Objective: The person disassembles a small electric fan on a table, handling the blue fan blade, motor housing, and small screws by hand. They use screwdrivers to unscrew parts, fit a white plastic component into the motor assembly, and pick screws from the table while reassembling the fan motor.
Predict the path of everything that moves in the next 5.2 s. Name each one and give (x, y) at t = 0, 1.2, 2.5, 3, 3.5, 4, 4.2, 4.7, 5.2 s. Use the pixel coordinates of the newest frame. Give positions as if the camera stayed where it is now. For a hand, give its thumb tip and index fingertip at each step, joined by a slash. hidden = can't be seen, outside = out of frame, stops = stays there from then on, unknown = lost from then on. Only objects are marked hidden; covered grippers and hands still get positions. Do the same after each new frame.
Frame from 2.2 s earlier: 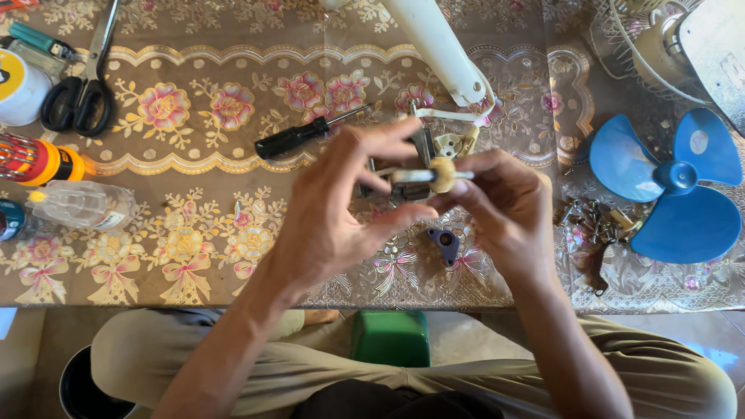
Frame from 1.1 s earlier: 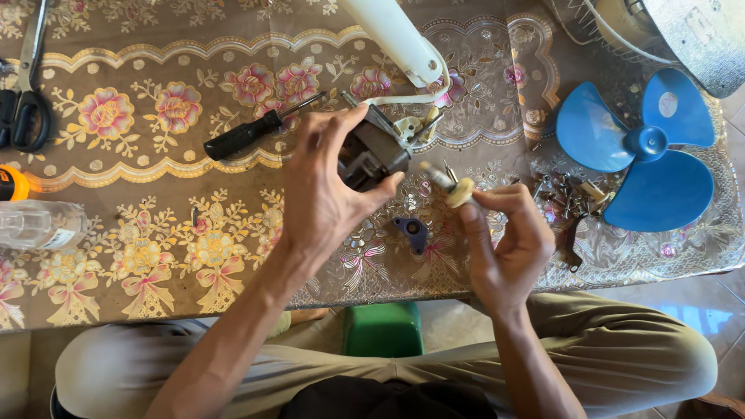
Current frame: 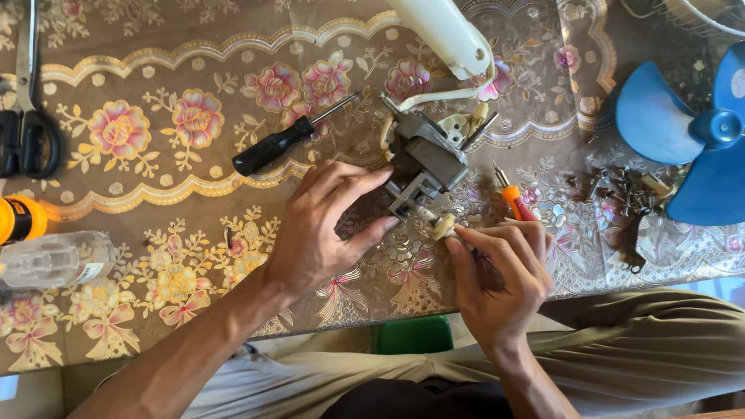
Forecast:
white plastic gear shaft: (441, 226) (415, 207) stops
left hand: (392, 224)/(385, 175) (381, 219)/(382, 168) (359, 191)/(357, 156) (343, 178)/(355, 159) (342, 179)/(356, 161) (342, 177)/(355, 160) (343, 178)/(355, 160) (344, 178)/(354, 161) (356, 206)/(359, 191)
right hand: (450, 238)/(461, 231) (425, 221)/(438, 222) (415, 230)/(436, 216) (422, 225)/(435, 222) (423, 222)/(435, 223) (418, 227)/(438, 229) (419, 223)/(436, 227) (419, 226)/(437, 227) (418, 225)/(439, 219)

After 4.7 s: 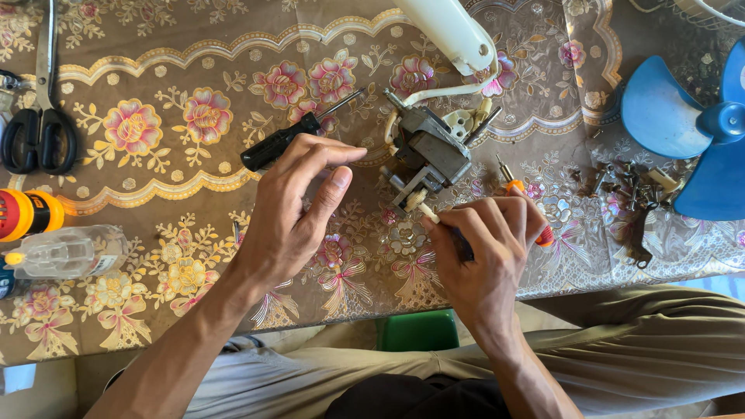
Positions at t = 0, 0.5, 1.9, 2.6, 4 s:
left hand: (349, 171)/(359, 154) (361, 200)/(364, 185) (368, 210)/(380, 167) (395, 243)/(426, 195) (417, 232)/(373, 168)
right hand: (423, 219)/(441, 221) (423, 218)/(443, 212) (425, 218)/(442, 224) (428, 216)/(442, 213) (733, 251)/(738, 250)

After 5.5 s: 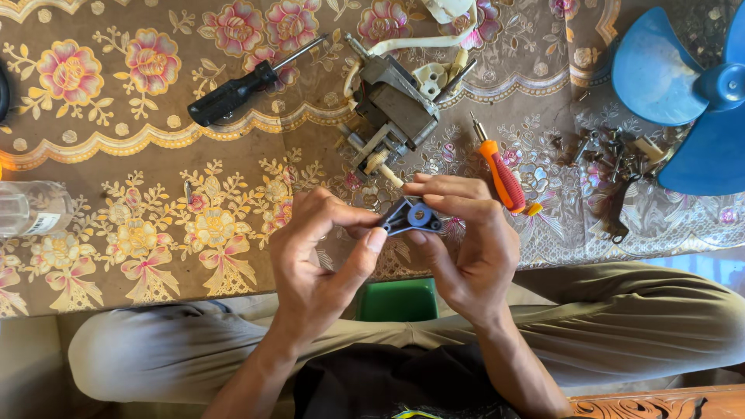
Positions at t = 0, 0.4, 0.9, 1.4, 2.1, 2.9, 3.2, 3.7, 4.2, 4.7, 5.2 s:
dark blue triangular gearbox cover: (412, 218) (426, 218) (409, 188) (403, 178) (394, 173) (386, 169) (381, 170) (386, 171) (388, 173) (391, 167) (382, 172)
left hand: (382, 232)/(375, 223) (404, 234)/(399, 221) (355, 193)/(330, 140) (348, 198)/(334, 131) (343, 207)/(331, 122) (377, 202)/(331, 116) (376, 204)/(330, 115) (382, 193)/(330, 107) (357, 183)/(375, 148) (379, 176)/(387, 153) (357, 148)/(354, 146)
right hand: (411, 231)/(436, 202) (436, 239)/(450, 189) (397, 208)/(441, 160) (386, 198)/(425, 160) (380, 195)/(413, 154) (372, 188)/(406, 155) (362, 194)/(404, 154) (388, 187)/(410, 154) stops

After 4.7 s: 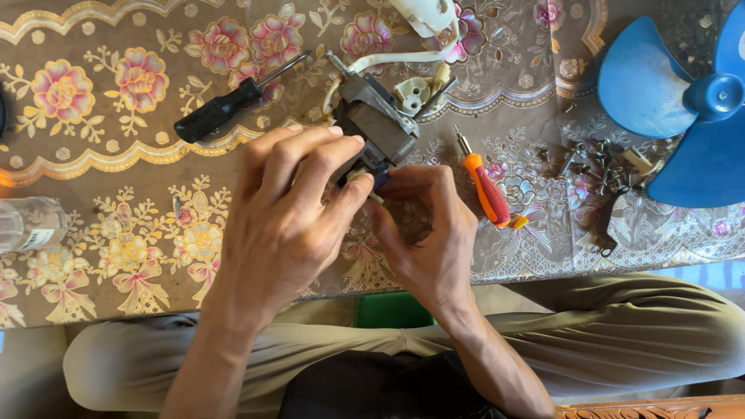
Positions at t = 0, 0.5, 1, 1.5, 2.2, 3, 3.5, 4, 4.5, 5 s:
dark blue triangular gearbox cover: (377, 180) (368, 185) (370, 186) (370, 183) (364, 182) (362, 183) (364, 180) (373, 182) stops
left hand: (359, 193)/(365, 172) (335, 167)/(332, 165) (216, 141)/(188, 138) (370, 210)/(313, 118) (382, 208)/(334, 136) (361, 198)/(302, 122) (363, 199)/(284, 131) (369, 203)/(289, 119) (371, 202)/(299, 122) (365, 202)/(317, 150)
right hand: (373, 204)/(398, 175) (372, 205)/(395, 173) (372, 202)/(395, 172) (376, 209)/(394, 168) (387, 209)/(391, 171) (418, 207)/(386, 170) (370, 208)/(388, 188) (386, 192)/(397, 207) (377, 199)/(396, 206) (377, 199)/(399, 208)

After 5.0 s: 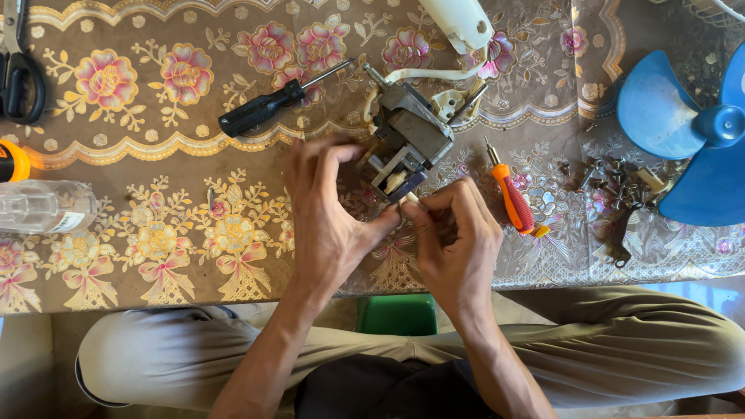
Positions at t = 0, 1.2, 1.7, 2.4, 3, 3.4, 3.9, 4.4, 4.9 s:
white plastic gear shaft: (399, 185) (397, 184) (396, 184) (399, 185) (408, 195) stops
left hand: (395, 205)/(358, 151) (402, 203)/(324, 101) (402, 203)/(327, 99) (397, 201)/(350, 126) (386, 204)/(395, 170) (393, 204)/(398, 171) stops
right hand: (409, 202)/(430, 211) (415, 191)/(427, 217) (420, 188)/(424, 216) (416, 202)/(427, 206) (407, 202)/(421, 200) (414, 199)/(422, 210) stops

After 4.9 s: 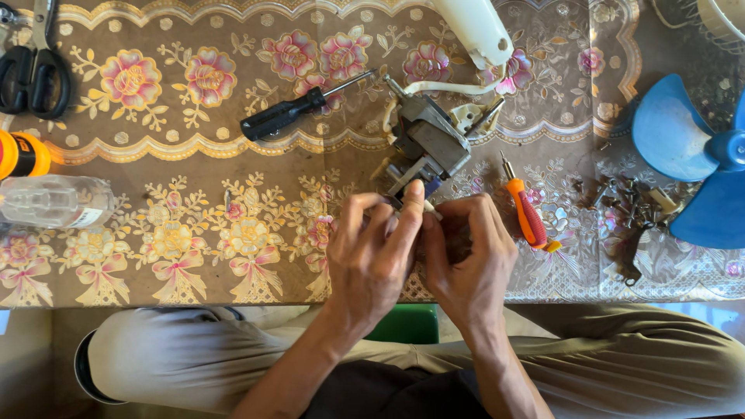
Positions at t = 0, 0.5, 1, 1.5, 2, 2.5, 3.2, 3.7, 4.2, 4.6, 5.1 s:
dark blue triangular gearbox cover: (431, 187) (432, 186) (429, 186) (402, 196) (386, 196) (377, 195) (353, 200) (353, 204) (365, 204) (376, 201) (408, 199)
dark flat metal link: (626, 256) (626, 256) (626, 256) (637, 252) (649, 248) hidden hidden hidden hidden hidden hidden
small metal screw: hidden hidden hidden hidden hidden hidden hidden hidden hidden (624, 195) (608, 197)
left hand: (405, 216)/(420, 181) (406, 217)/(421, 181) (410, 212)/(415, 181) (401, 205)/(371, 180) (386, 210)/(362, 183) (384, 213)/(353, 185) (355, 215)/(333, 184) (358, 218)/(330, 186) (379, 220)/(342, 186) (388, 219)/(354, 181) (401, 217)/(388, 176)
right hand: (432, 214)/(444, 214) (436, 209)/(444, 213) (455, 216)/(463, 207) (738, 225)/outside (614, 264)/(637, 271) (631, 251)/(641, 257) (645, 228)/(672, 200) (639, 218)/(651, 213) (629, 204)/(635, 193) (628, 204)/(634, 199) (606, 211)/(613, 203)

